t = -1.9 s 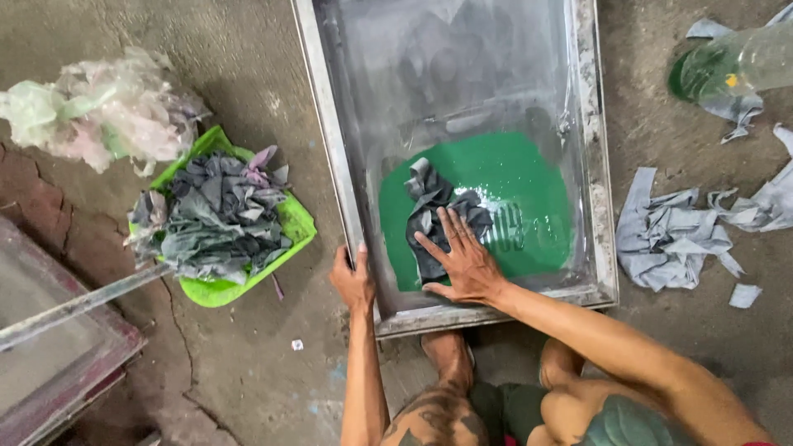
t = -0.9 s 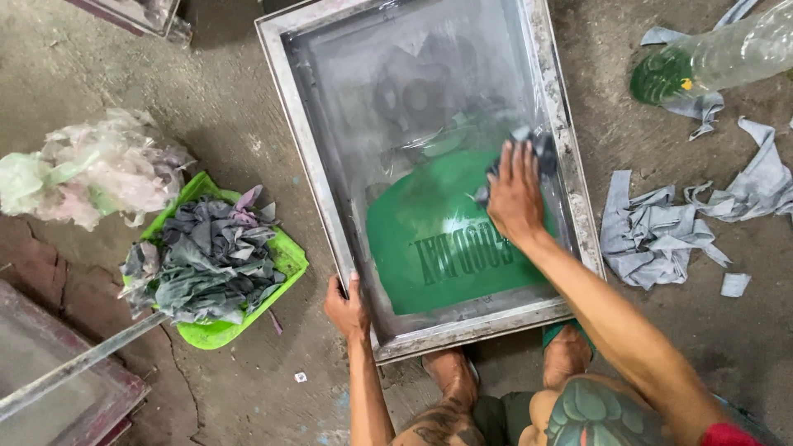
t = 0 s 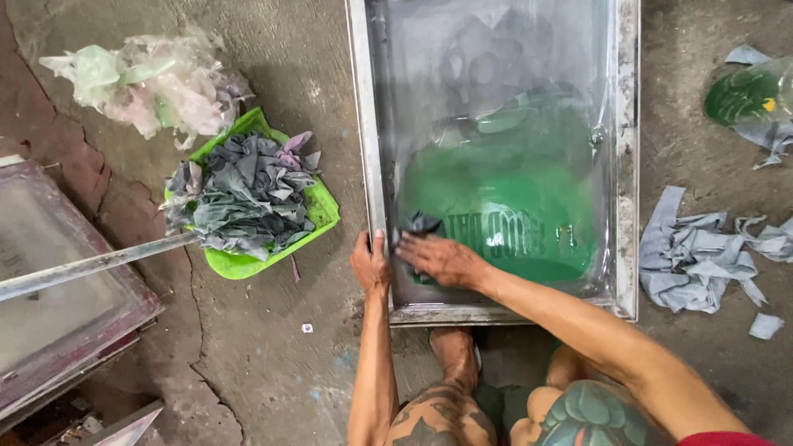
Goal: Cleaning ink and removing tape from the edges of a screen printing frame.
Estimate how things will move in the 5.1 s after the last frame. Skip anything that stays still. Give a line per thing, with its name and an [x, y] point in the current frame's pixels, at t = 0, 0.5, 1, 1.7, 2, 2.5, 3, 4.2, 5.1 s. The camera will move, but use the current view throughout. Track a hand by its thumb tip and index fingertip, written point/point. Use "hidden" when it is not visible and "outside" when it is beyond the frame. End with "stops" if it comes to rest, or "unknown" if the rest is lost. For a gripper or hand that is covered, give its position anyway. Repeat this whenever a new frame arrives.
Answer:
dark green-stained rag: [419, 242] [479, 217] [487, 210] [418, 255] [552, 258] [545, 221] [584, 197] [465, 197] [433, 189]
right hand: [415, 272]/[399, 251] [487, 200]/[490, 190] [463, 255]/[450, 224] [430, 310]/[412, 285] [562, 311]/[546, 280] [524, 272]/[523, 224] [515, 239]/[541, 204] [436, 261]/[437, 219] [425, 264]/[420, 218]

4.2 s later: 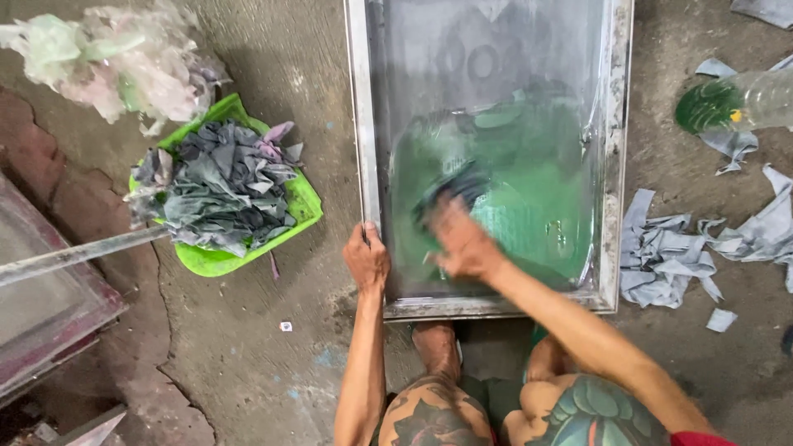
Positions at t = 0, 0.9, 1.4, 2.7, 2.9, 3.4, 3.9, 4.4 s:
metal screen printing frame: [492, 124] [492, 128] [497, 123] [493, 133] [486, 138] [489, 145] [486, 129] [483, 139]
dark green-stained rag: [452, 196] [421, 187] [414, 112] [415, 127] [436, 140] [570, 223] [408, 269] [499, 251]
right hand: [422, 259]/[423, 217] [411, 262]/[407, 216] [386, 179]/[392, 137] [414, 145]/[401, 125] [463, 157]/[438, 133] [577, 258]/[561, 230] [419, 280]/[411, 282] [507, 265]/[490, 253]

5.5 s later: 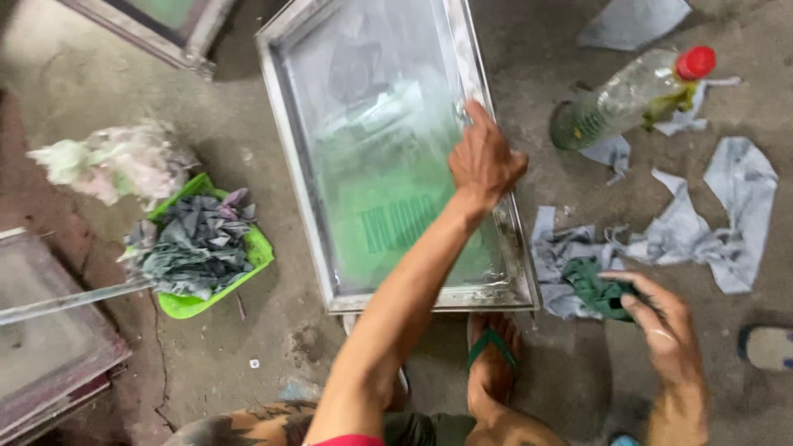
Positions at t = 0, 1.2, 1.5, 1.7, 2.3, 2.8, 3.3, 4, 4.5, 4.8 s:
metal screen printing frame: [394, 155] [293, 177] [286, 180] [293, 179] [290, 177] stops
dark green-stained rag: [598, 289] [383, 235] [368, 217] [300, 249] [315, 275] [395, 247] [346, 255] [318, 235] [356, 287] [366, 279]
left hand: [506, 158]/[474, 112] [186, 208]/[142, 145] [184, 214]/[144, 145] [185, 210]/[148, 142] [185, 206]/[153, 145] [184, 212]/[155, 153] [182, 216]/[158, 158] [190, 214]/[165, 149] [184, 218]/[156, 157] [189, 219]/[161, 159]
right hand: [623, 299]/[601, 280] [387, 250]/[379, 222] [369, 233]/[361, 212] [312, 268]/[285, 246] [328, 295]/[303, 282] [401, 264]/[389, 249] [362, 248]/[341, 237] [328, 239]/[320, 230] [363, 282]/[354, 289] [374, 275]/[364, 281]

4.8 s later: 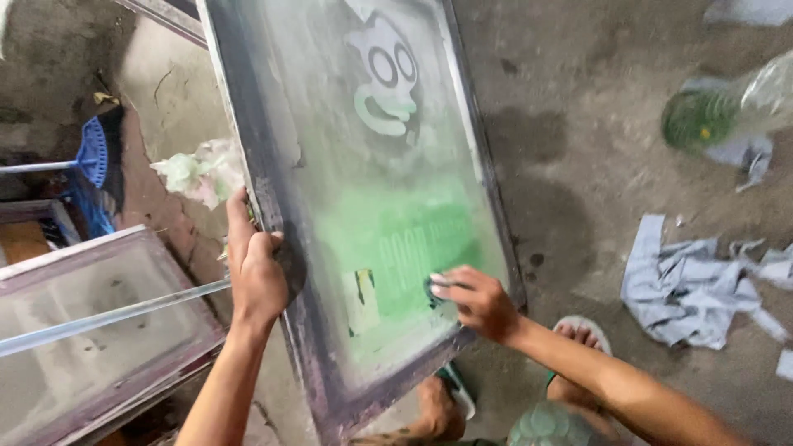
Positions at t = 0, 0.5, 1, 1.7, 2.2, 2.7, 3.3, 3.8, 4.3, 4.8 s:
metal screen printing frame: [365, 192] [365, 196] [363, 200] [363, 207] [427, 205] [417, 220] [387, 190] [483, 206] [492, 208] [492, 208]
dark green-stained rag: [436, 290] [446, 249] [453, 216] [517, 258] [203, 278] [252, 277] [252, 277] [252, 277] [307, 239] [281, 263]
small dirty crumpled scrap: hidden hidden hidden hidden hidden hidden [699, 301] [659, 278] [674, 286] [699, 299]
left hand: [278, 240]/[254, 182] [273, 236]/[252, 179] [277, 245]/[258, 188] [290, 227]/[250, 186] [263, 272]/[287, 202] [318, 214]/[295, 183] [306, 251]/[290, 240] [385, 282]/[382, 245] [355, 217]/[314, 225] [298, 272]/[296, 250]
right hand: [446, 289]/[436, 295] [459, 257]/[454, 263] [467, 220]/[454, 220] [509, 269]/[504, 252] [153, 318]/[150, 269] unknown

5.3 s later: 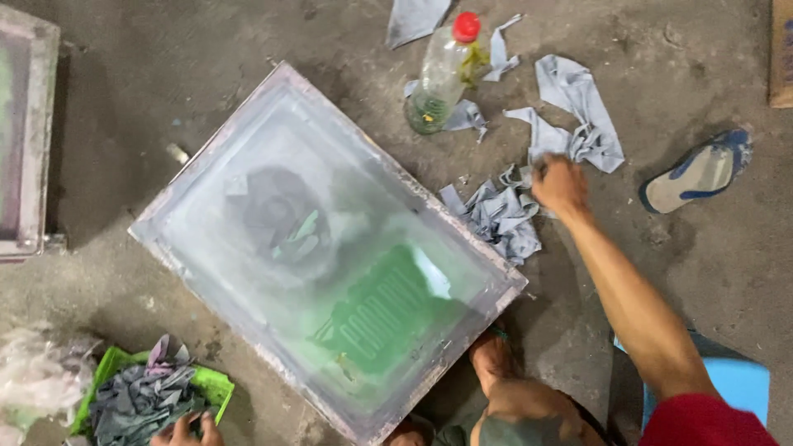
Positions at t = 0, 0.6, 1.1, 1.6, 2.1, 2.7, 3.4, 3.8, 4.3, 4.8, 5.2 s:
metal screen printing frame: [328, 254] [328, 254] [322, 261] [329, 257] [322, 255] [324, 254] [321, 254] [320, 254] [313, 247] [321, 251] [320, 254]
light gray cloth scrap: [465, 118] [466, 121] [405, 269] [402, 261] [402, 256] [393, 262] [389, 359] [371, 367] [378, 340] [314, 317] [362, 322]
left hand: [206, 414]/[197, 412] [265, 359]/[256, 347] [275, 376]/[263, 369] [261, 377]/[251, 371] [262, 371]/[248, 367] [268, 366]/[252, 364] [265, 365]/[251, 363] [267, 370]/[253, 365] [258, 371]/[248, 363] [264, 375]/[254, 364] [264, 374]/[253, 364]
right hand: [537, 171]/[541, 167] [472, 120]/[475, 111] [411, 309]/[406, 287] [373, 318]/[380, 275] [404, 268]/[392, 273] [374, 260]/[370, 262] [389, 358]/[382, 368] [356, 372]/[354, 373] [375, 352]/[378, 350] [300, 324]/[293, 325] [345, 338]/[354, 338]

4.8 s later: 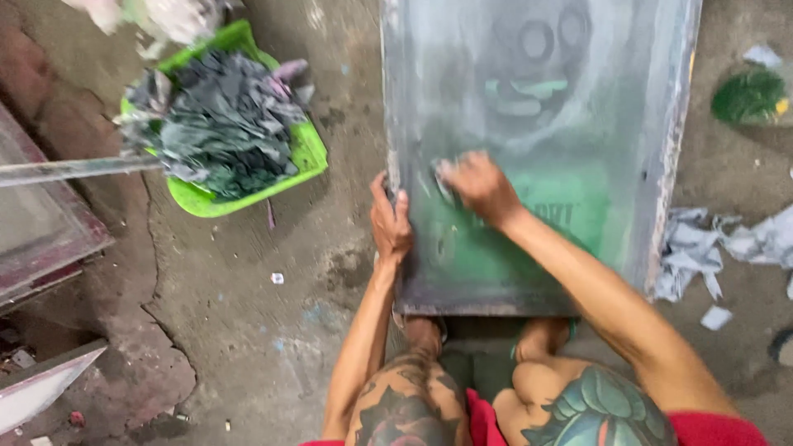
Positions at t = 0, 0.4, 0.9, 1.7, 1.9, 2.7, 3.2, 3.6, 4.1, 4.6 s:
metal screen printing frame: [535, 130] [531, 132] [533, 134] [525, 134] [530, 133] [530, 130] [542, 128] [539, 126] [532, 130] [519, 130]
light gray cloth scrap: [444, 177] [490, 221] [571, 220] [601, 261] [564, 285] [563, 282] [484, 114] [481, 98] [566, 71] [649, 209]
left hand: [400, 193]/[386, 172] [397, 191]/[384, 171] [402, 191]/[388, 174] [405, 185]/[388, 170] [410, 188]/[390, 171] [413, 186]/[389, 171] [417, 187]/[393, 170] [407, 191]/[386, 171] [406, 192]/[383, 171] [383, 177]/[392, 171]
right hand: [449, 175]/[443, 171] [489, 226]/[489, 232] [583, 205]/[571, 211] [615, 266]/[608, 267] [577, 287]/[557, 281] [569, 290]/[557, 283] [492, 106]/[476, 113] [501, 101]/[485, 93] [574, 77]/[569, 66] [671, 211]/[677, 198]

